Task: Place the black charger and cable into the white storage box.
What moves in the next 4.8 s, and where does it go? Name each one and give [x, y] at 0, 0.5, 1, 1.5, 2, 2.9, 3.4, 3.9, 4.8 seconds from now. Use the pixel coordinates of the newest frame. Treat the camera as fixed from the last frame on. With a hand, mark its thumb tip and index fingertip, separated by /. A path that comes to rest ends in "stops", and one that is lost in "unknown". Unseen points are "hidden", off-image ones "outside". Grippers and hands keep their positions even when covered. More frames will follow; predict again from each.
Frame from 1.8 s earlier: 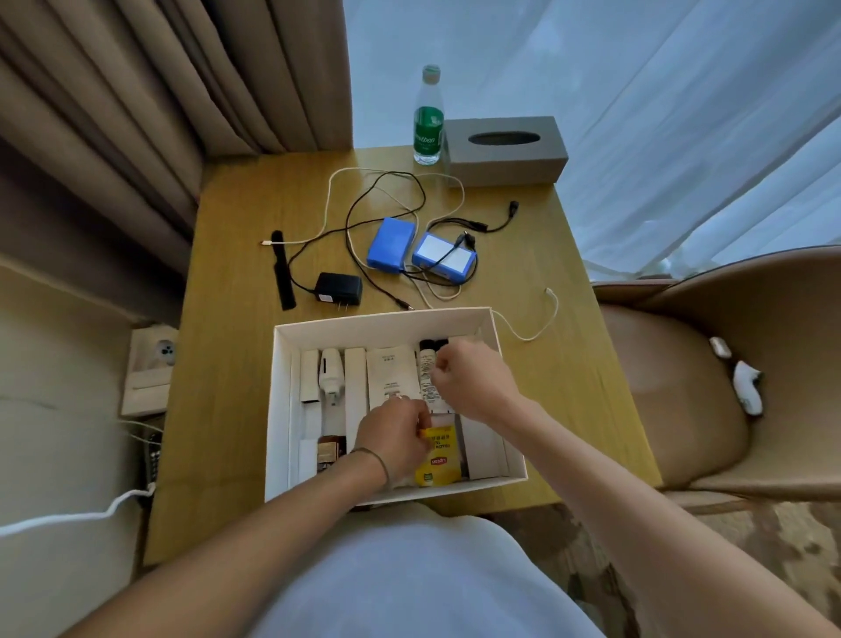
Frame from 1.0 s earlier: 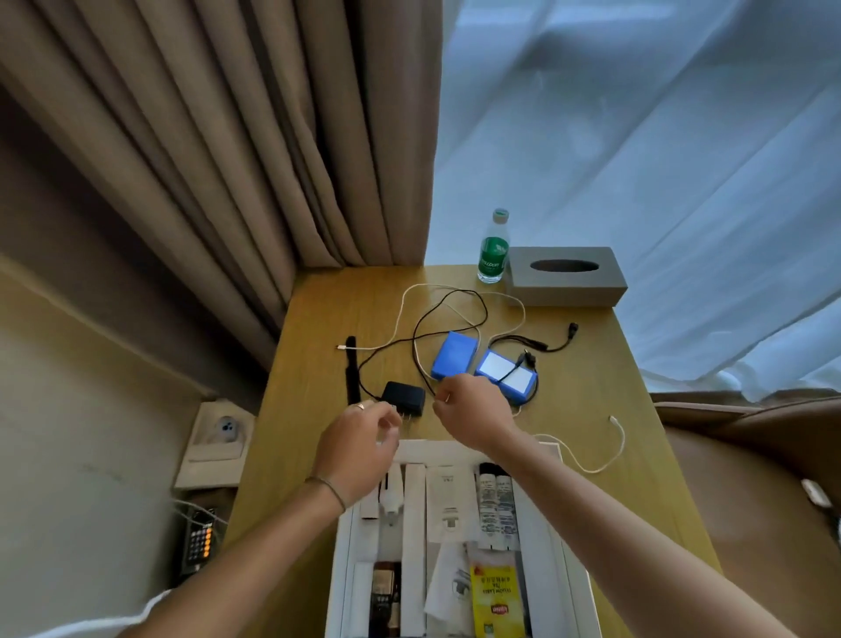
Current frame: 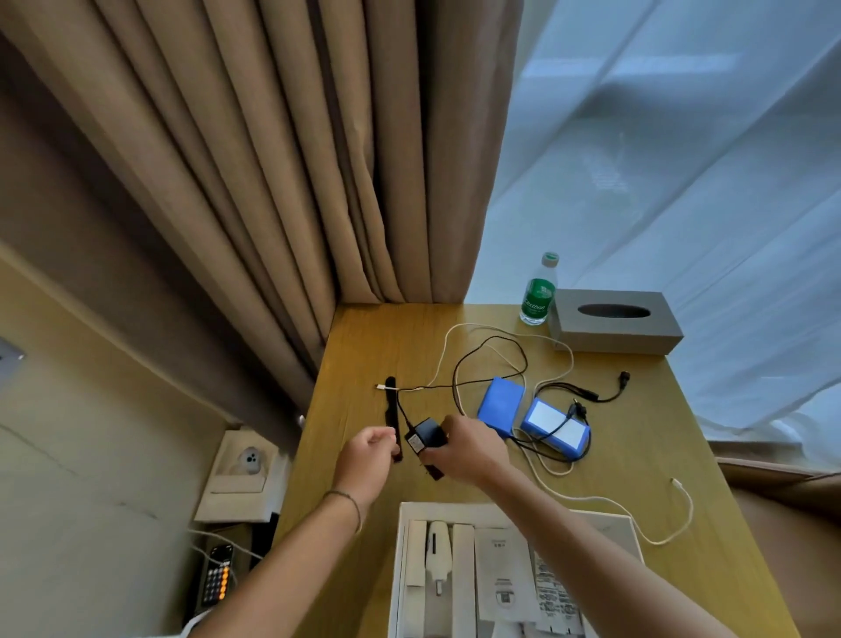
black charger with cord: [428, 441] [441, 500] [408, 470] [481, 469] [460, 464] [472, 490] [509, 603] [498, 620] [474, 534]
left hand: [390, 433]/[398, 433] [431, 400]/[439, 438] [368, 375]/[366, 431] [374, 418]/[400, 456] [471, 460]/[472, 481] [471, 525]/[482, 507] [485, 615]/[508, 608] [470, 616]/[487, 607] [473, 561]/[484, 550]
right hand: [422, 451]/[437, 440] [482, 429]/[479, 430] [461, 455]/[443, 504] [508, 460]/[487, 480] [521, 459]/[499, 501] [495, 505]/[507, 551] [502, 475]/[526, 517] [492, 518]/[510, 541] [507, 547]/[488, 574]

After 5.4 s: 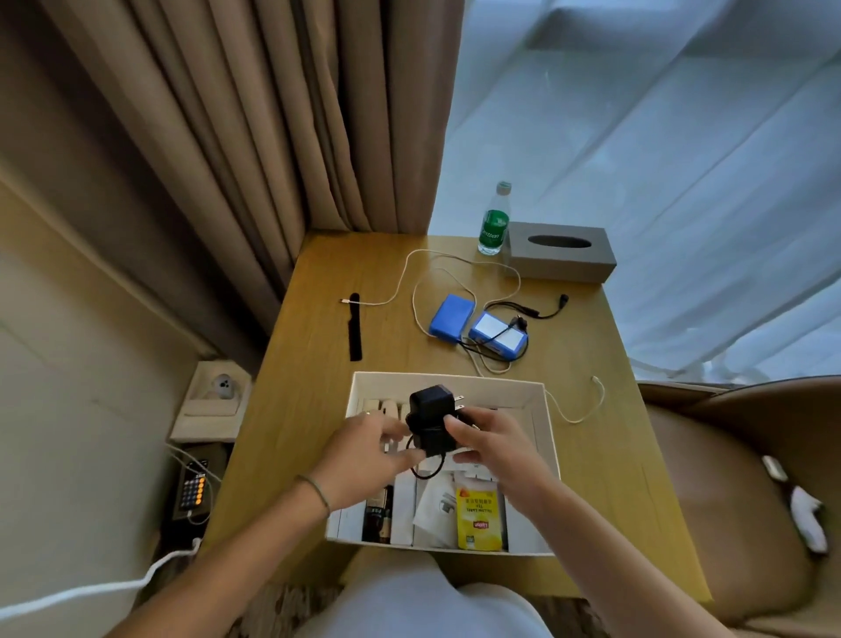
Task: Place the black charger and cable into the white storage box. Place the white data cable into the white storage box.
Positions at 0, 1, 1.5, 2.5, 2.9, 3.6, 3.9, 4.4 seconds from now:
black charger with cord: [432, 418] [442, 522] [439, 509] [439, 509] hidden hidden hidden hidden
white data cable: [456, 280] [456, 280] [456, 280] [468, 284] [492, 272] [396, 293] [366, 316] [382, 291]
left hand: [422, 447]/[419, 435] [358, 446]/[371, 431] [441, 414]/[454, 407] [522, 331]/[531, 329] [563, 281]/[575, 285] [371, 187]/[387, 213] [344, 221]/[348, 255] [364, 243]/[386, 286]
right hand: [444, 420]/[435, 422] [434, 509]/[445, 494] [499, 398]/[484, 400] [541, 357]/[536, 362] [552, 288]/[553, 294] [432, 294]/[417, 324] [441, 311]/[440, 330] [409, 265]/[406, 285]

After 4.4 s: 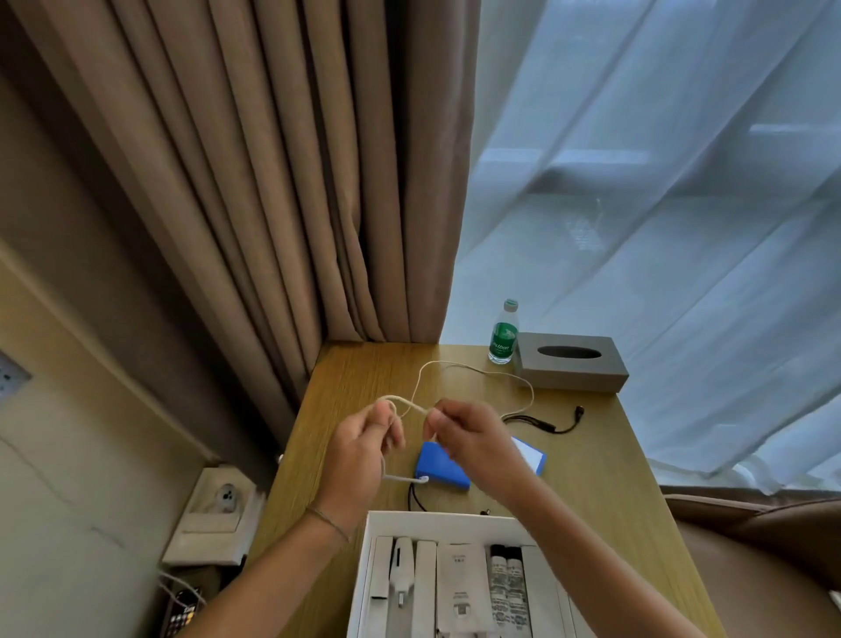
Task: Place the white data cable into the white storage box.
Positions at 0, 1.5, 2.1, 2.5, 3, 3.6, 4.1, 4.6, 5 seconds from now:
white data cable: [397, 418] [421, 489] [374, 419] [420, 460] [365, 416] [421, 476] [389, 509] [391, 458] [394, 518]
left hand: [383, 398]/[404, 439] [432, 452]/[433, 494] [358, 374]/[392, 408] [421, 455]/[411, 496] [352, 375]/[391, 396] [465, 479]/[445, 526] [388, 415]/[401, 460] [389, 428]/[420, 458] [389, 435]/[408, 481]
right hand: [426, 416]/[424, 439] [436, 485]/[430, 505] [418, 500]/[416, 532] [434, 435]/[446, 464] [417, 487]/[424, 519] [434, 434]/[448, 462] [394, 553]/[397, 581] [444, 477]/[450, 505] [403, 548]/[401, 577]

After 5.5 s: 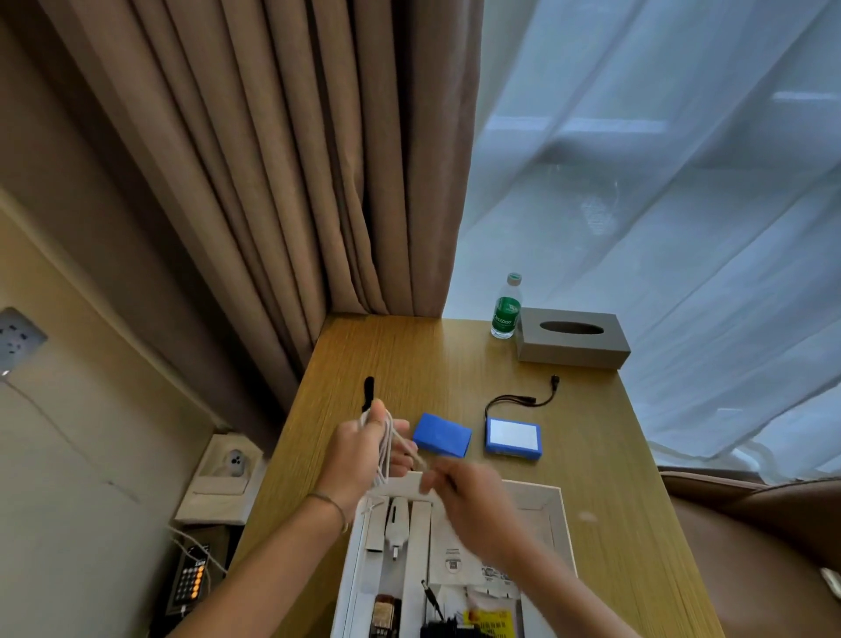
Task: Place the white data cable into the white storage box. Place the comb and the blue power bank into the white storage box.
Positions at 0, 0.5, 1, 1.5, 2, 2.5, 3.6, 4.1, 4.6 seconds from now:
white data cable: [385, 449] [405, 496] [405, 487] [393, 498] [425, 506] [463, 550] [453, 572] stops
left hand: [379, 398]/[408, 431] [398, 431]/[432, 504] [396, 435]/[422, 463] [408, 445]/[411, 488] [450, 502]/[434, 529] [462, 555]/[452, 532] [459, 517]/[459, 517] [366, 420]/[376, 422] [364, 412]/[351, 421]
right hand: [428, 474]/[420, 497] [426, 454]/[424, 472] [417, 500]/[411, 526] [445, 512]/[447, 537] [459, 494]/[455, 513] [532, 545]/[514, 535] [517, 510]/[496, 509] [465, 434]/[444, 431] [444, 435]/[425, 429]

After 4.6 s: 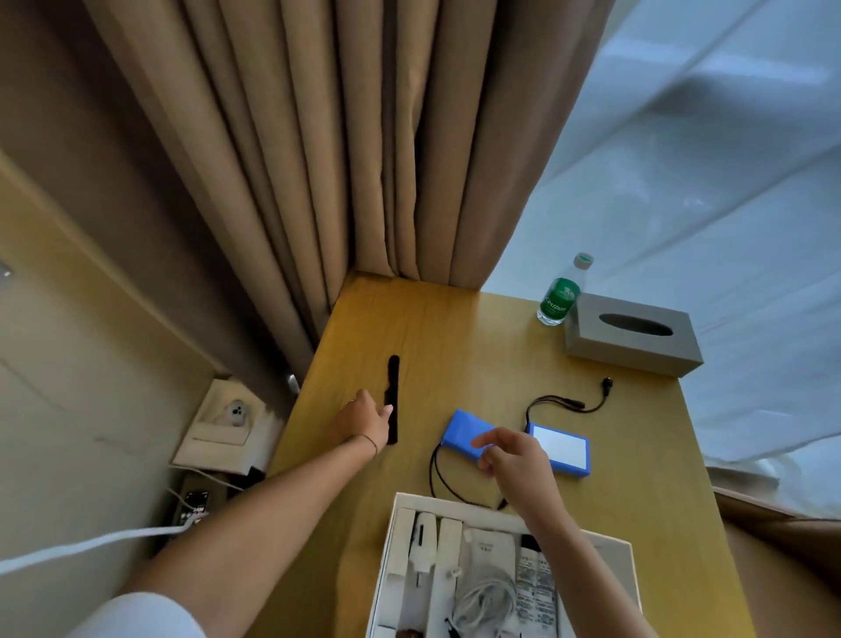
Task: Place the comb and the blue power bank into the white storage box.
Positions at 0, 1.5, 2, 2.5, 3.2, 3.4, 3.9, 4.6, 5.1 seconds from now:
black comb: [392, 399] [406, 419] [465, 587] [530, 622] outside stops
plain blue power bank: [469, 434] [460, 432] [499, 411] [596, 433] [647, 522] [643, 552] [579, 616] [550, 568] [516, 569]
left hand: [389, 403]/[373, 410] [386, 431]/[395, 428] [453, 594]/[461, 553] outside/[528, 637] [521, 583]/[533, 603] [450, 537]/[476, 553] [553, 597]/[546, 587] [523, 571]/[533, 590] [484, 562]/[494, 569]
right hand: [492, 457]/[470, 448] [476, 453]/[476, 418] [483, 433]/[511, 402] [567, 443]/[607, 406] [642, 525]/[643, 473] [652, 555]/[634, 501] [564, 615]/[557, 559] outside outside

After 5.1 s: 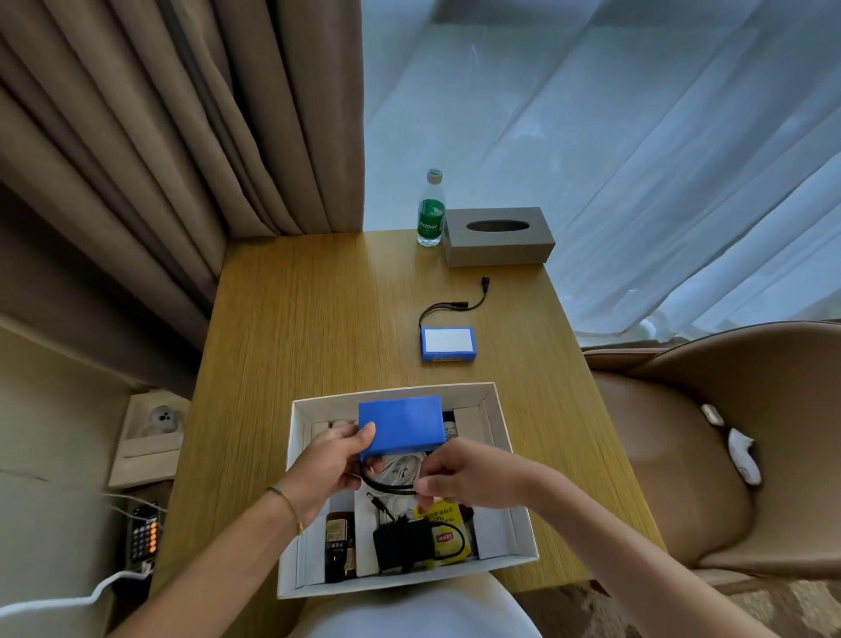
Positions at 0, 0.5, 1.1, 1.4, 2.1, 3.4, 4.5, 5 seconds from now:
blue power bank with white label: [448, 343] [448, 343] [448, 343] [448, 343] [458, 337] [472, 297] [426, 505] [413, 493]
left hand: [373, 427]/[386, 433] [378, 433]/[379, 445] [388, 435]/[361, 451] [384, 429]/[366, 441] [437, 348]/[440, 327] [492, 321]/[474, 282] [341, 368]/[366, 410] [351, 427]/[376, 414]
right hand: [414, 481]/[423, 505] [439, 470]/[441, 479] [447, 462]/[445, 469] [437, 465]/[442, 460] [502, 337]/[491, 322] [482, 300]/[452, 305] [435, 477]/[444, 453] [427, 470]/[434, 453]

